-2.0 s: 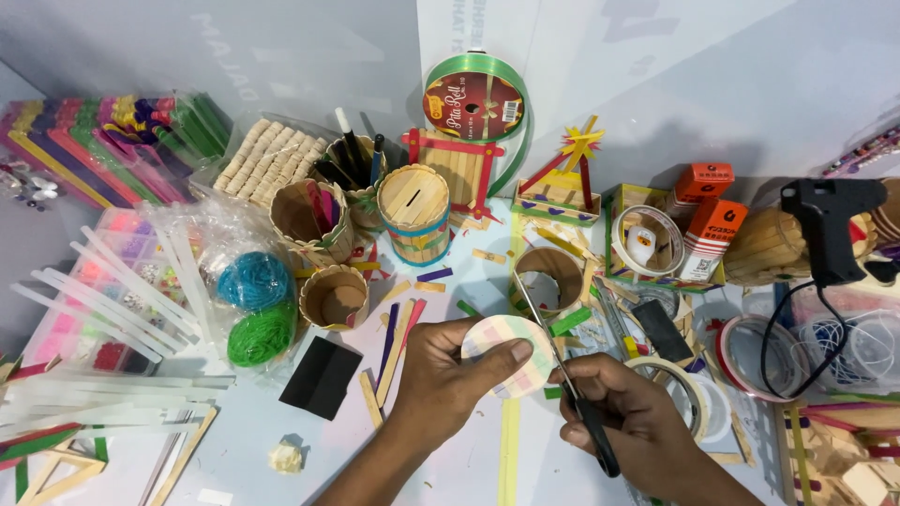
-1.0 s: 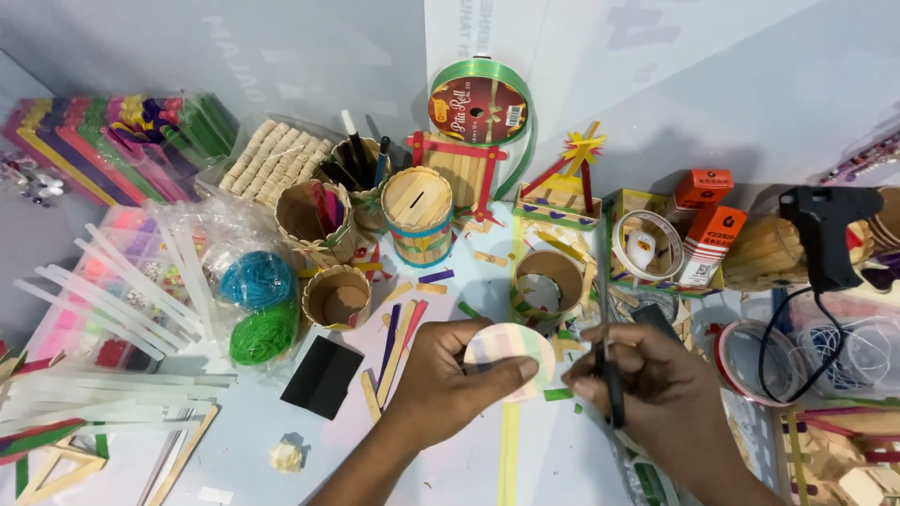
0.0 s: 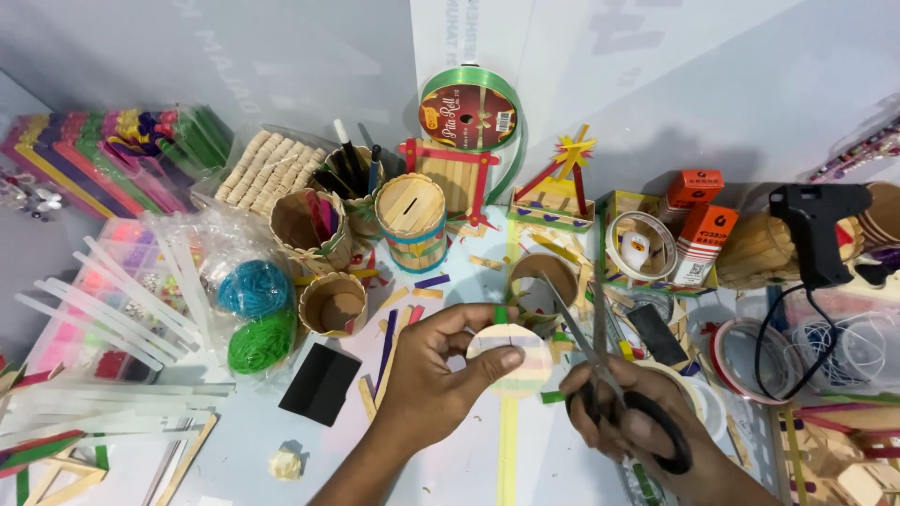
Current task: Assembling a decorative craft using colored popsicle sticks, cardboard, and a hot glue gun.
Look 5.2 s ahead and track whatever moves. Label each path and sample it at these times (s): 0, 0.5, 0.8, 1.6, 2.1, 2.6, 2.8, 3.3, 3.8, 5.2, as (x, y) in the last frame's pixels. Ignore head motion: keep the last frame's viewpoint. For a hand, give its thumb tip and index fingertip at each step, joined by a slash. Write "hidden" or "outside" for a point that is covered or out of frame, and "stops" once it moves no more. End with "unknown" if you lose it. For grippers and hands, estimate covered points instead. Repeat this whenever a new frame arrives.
black-handled scissors: (602, 374) (582, 398) (571, 409) (568, 412) (562, 409) (570, 405) (581, 386) (542, 425) (533, 430) (536, 429)
striped popsicle-stick disc: (509, 360) (505, 382) (504, 382) (503, 387) (501, 386) (501, 385) (495, 367) (490, 323) (499, 330) (535, 347)
short green popsicle stick: (501, 315) (540, 348) hidden hidden hidden hidden hidden (494, 332) (505, 343) (531, 349)
left hand: (518, 350)/(514, 319) (527, 369)/(528, 354) (527, 371)/(529, 361) (531, 376)/(523, 379) (529, 377)/(513, 381) (529, 376)/(520, 375) (520, 357)/(516, 355) (480, 334)/(489, 338) (482, 342)/(500, 362) (520, 345)/(530, 341)
right hand: (618, 405)/(561, 383) (587, 441)/(549, 408) (572, 447)/(542, 414) (560, 450)/(543, 417) (557, 452)/(543, 417) (562, 450)/(546, 406) (574, 435)/(557, 393) (555, 473)/(548, 421) (564, 463)/(542, 428) (546, 354)/(559, 320)

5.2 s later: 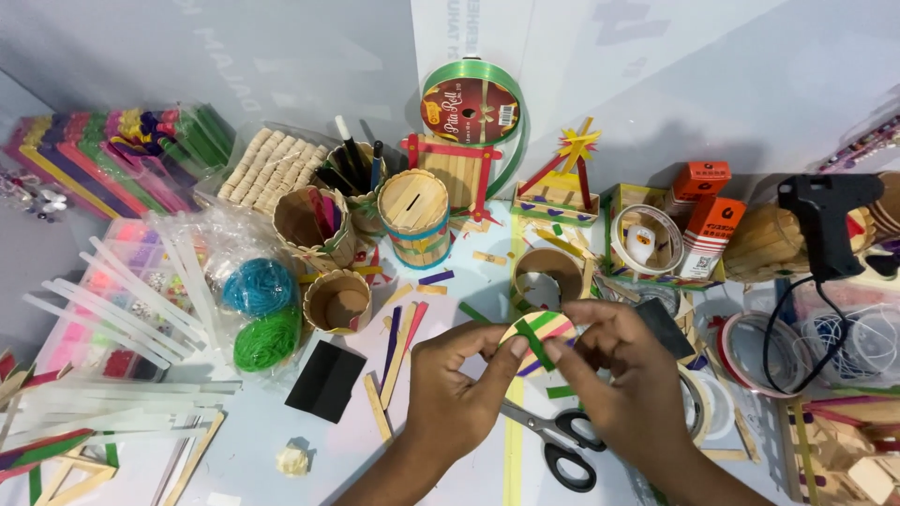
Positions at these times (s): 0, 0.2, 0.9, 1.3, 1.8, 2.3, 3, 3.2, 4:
striped popsicle-stick disc: (539, 343) (535, 342) (525, 331) (533, 332) (532, 353) (530, 353) (515, 335) (516, 336) (496, 322)
short green popsicle stick: (534, 344) (532, 345) (524, 332) (528, 335) hidden hidden (511, 340) (514, 339) (494, 324)
left hand: (524, 341)/(534, 337) (516, 338)/(532, 331) (504, 326)/(513, 318) (521, 342)/(520, 314) (523, 346)/(526, 328) (525, 346)/(528, 323) (512, 338)/(509, 307) (516, 339)/(510, 302) (495, 322)/(490, 295)
right hand: (550, 349)/(562, 315) (555, 342)/(552, 327) (555, 345)/(553, 352) (568, 348)/(563, 344) (564, 379)/(567, 360) (562, 381)/(565, 362) (554, 362)/(550, 360) (551, 361)/(546, 367) (545, 381)/(541, 380)

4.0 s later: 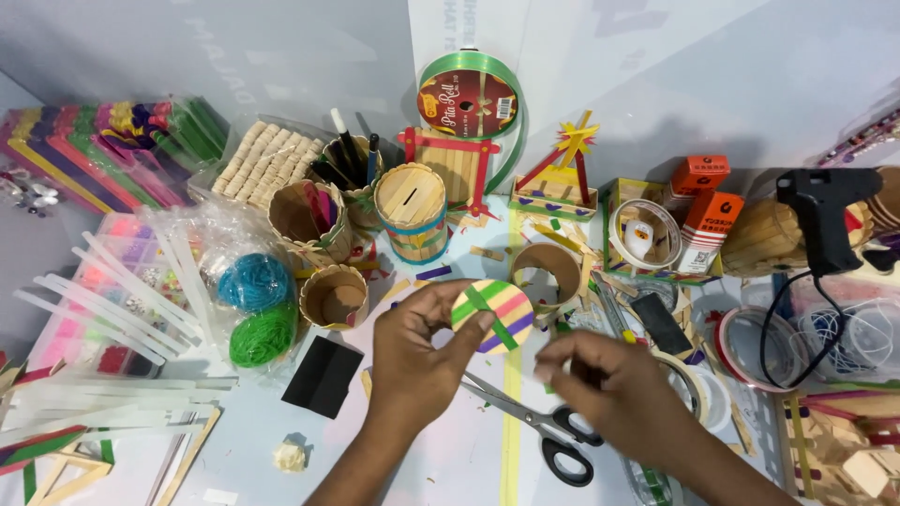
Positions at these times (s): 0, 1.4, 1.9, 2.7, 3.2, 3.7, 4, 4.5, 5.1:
black-handled scissors: (533, 419) (533, 419) (552, 431) (589, 430) stops
striped popsicle-stick disc: (492, 316) (486, 325) (474, 334) (490, 350) (490, 348) (491, 349) (492, 343) (505, 343) (520, 351)
short green popsicle stick: (491, 318) (486, 325) (476, 333) (489, 347) (490, 348) (491, 350) (492, 343) (505, 344) (518, 352)
black hot glue gun: (825, 209) (825, 209) (825, 209) (828, 201) (829, 200) (857, 172) (827, 222) (639, 330) (612, 322)
left hand: (491, 316)/(486, 289) (480, 319)/(477, 285) (472, 337)/(462, 284) (472, 352)/(479, 315) (495, 382)/(472, 312) (473, 351)/(478, 313) (478, 345)/(485, 316) (493, 340)/(500, 319) (508, 350)/(521, 327)
right hand: (542, 375)/(538, 374) (551, 364)/(555, 356) (549, 447)/(572, 441) (779, 227)/(847, 189) (797, 222)/(848, 186) (834, 229)/(851, 149) (798, 289)/(775, 258) (628, 359)/(597, 346) (594, 359)/(586, 366)

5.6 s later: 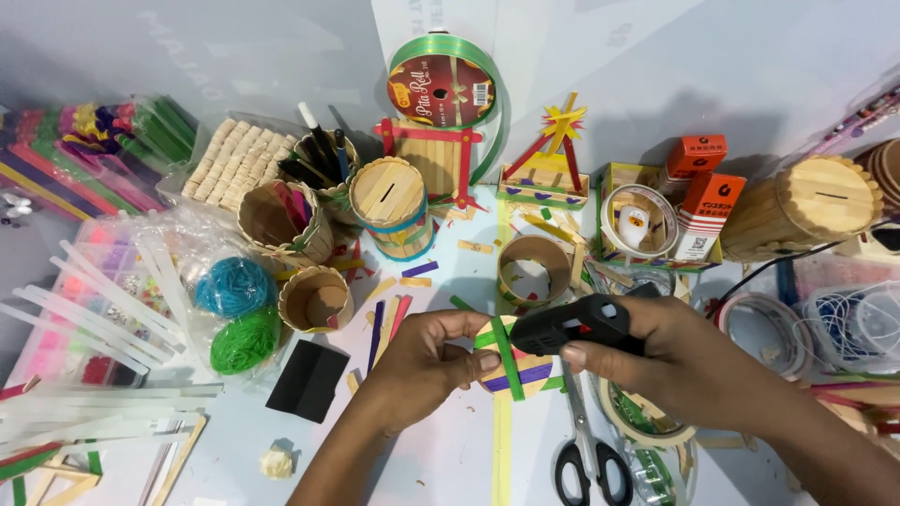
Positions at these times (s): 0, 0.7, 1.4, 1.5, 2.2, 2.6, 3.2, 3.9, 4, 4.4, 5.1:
striped popsicle-stick disc: (512, 356) (508, 353) (480, 343) (479, 342) (472, 356) stops
short green popsicle stick: (508, 358) (503, 355) (481, 348) (478, 350) (475, 356) (477, 355) (422, 304) (429, 305) stops
black hot glue gun: (584, 326) (590, 322) (631, 320) (637, 319) (634, 308) (608, 303) (547, 326) (514, 320) stops
left hand: (500, 357)/(512, 338) (497, 352)/(508, 329) (459, 349)/(495, 334) (464, 349)/(488, 338) (465, 355)/(474, 343) (460, 350)/(463, 350) (430, 332)/(417, 311) (433, 338)/(428, 326) stops
right hand: (570, 354)/(550, 354) (582, 347)/(583, 370) (623, 337)/(615, 355) (631, 332)/(620, 356) (628, 330)/(608, 342) (602, 326)/(587, 348) (543, 355)/(540, 353) (518, 342)/(527, 352) (520, 342)/(528, 350) (517, 345)/(527, 351) (514, 354)/(523, 355)

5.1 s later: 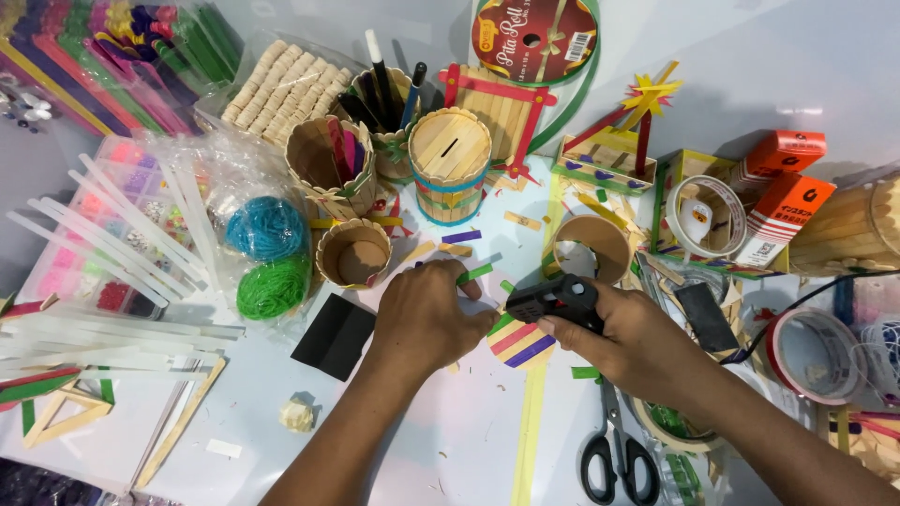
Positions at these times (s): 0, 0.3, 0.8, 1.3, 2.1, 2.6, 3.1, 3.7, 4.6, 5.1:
short green popsicle stick: (474, 274) (474, 273) (474, 273) (475, 273) (472, 273) (472, 273) (471, 273) (470, 273) (490, 260) (508, 261)
black hot glue gun: (560, 302) (562, 303) (567, 307) (574, 312) (581, 322) (590, 332) (597, 340) (633, 342) outside outside
left hand: (478, 312)/(468, 295) (479, 311)/(469, 293) (482, 313)/(469, 295) (481, 313)/(468, 293) (493, 315)/(467, 303) (493, 314)/(467, 303) (492, 314)/(467, 304) (494, 313)/(468, 303) (486, 263)/(489, 276) (501, 275)/(530, 279)
right hand: (558, 336)/(564, 338) (559, 334)/(561, 334) (563, 332)/(566, 337) (563, 332)/(568, 336) (568, 350)/(570, 342) (574, 356)/(570, 349) (579, 365)/(587, 369) (612, 366)/(597, 364) (891, 225)/outside (882, 224)/(891, 216)

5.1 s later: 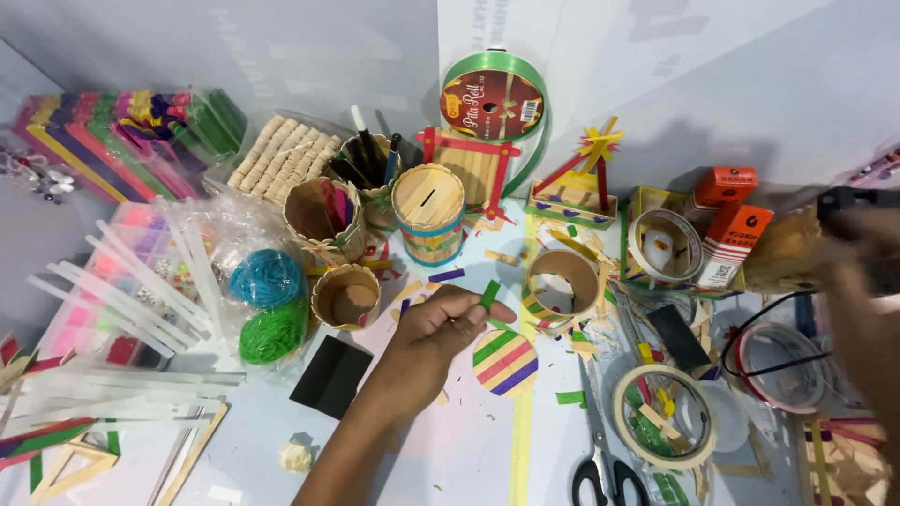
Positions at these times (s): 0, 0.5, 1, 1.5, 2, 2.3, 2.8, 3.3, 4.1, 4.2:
striped popsicle-stick disc: (505, 361) (505, 361) (505, 361) (511, 368) (521, 375) stops
short green popsicle stick: (487, 298) (499, 321) (536, 326) (530, 357) (543, 361) (537, 371) (525, 373) stops
black hot glue gun: (858, 211) (836, 227) stops
left hand: (481, 310)/(508, 313) (507, 323)/(504, 311) (481, 325)/(475, 298) (480, 371)/(474, 366) (479, 383)/(497, 340) (500, 394)/(517, 346) (481, 375)/(511, 348) (484, 355)/(510, 347) stops
right hand: (812, 246)/(820, 239) (520, 355)/(529, 337) (554, 355)/(555, 338) (551, 387)/(555, 369) (565, 387)/(564, 366) (565, 396)/(560, 373) (546, 397)/(549, 379) stops

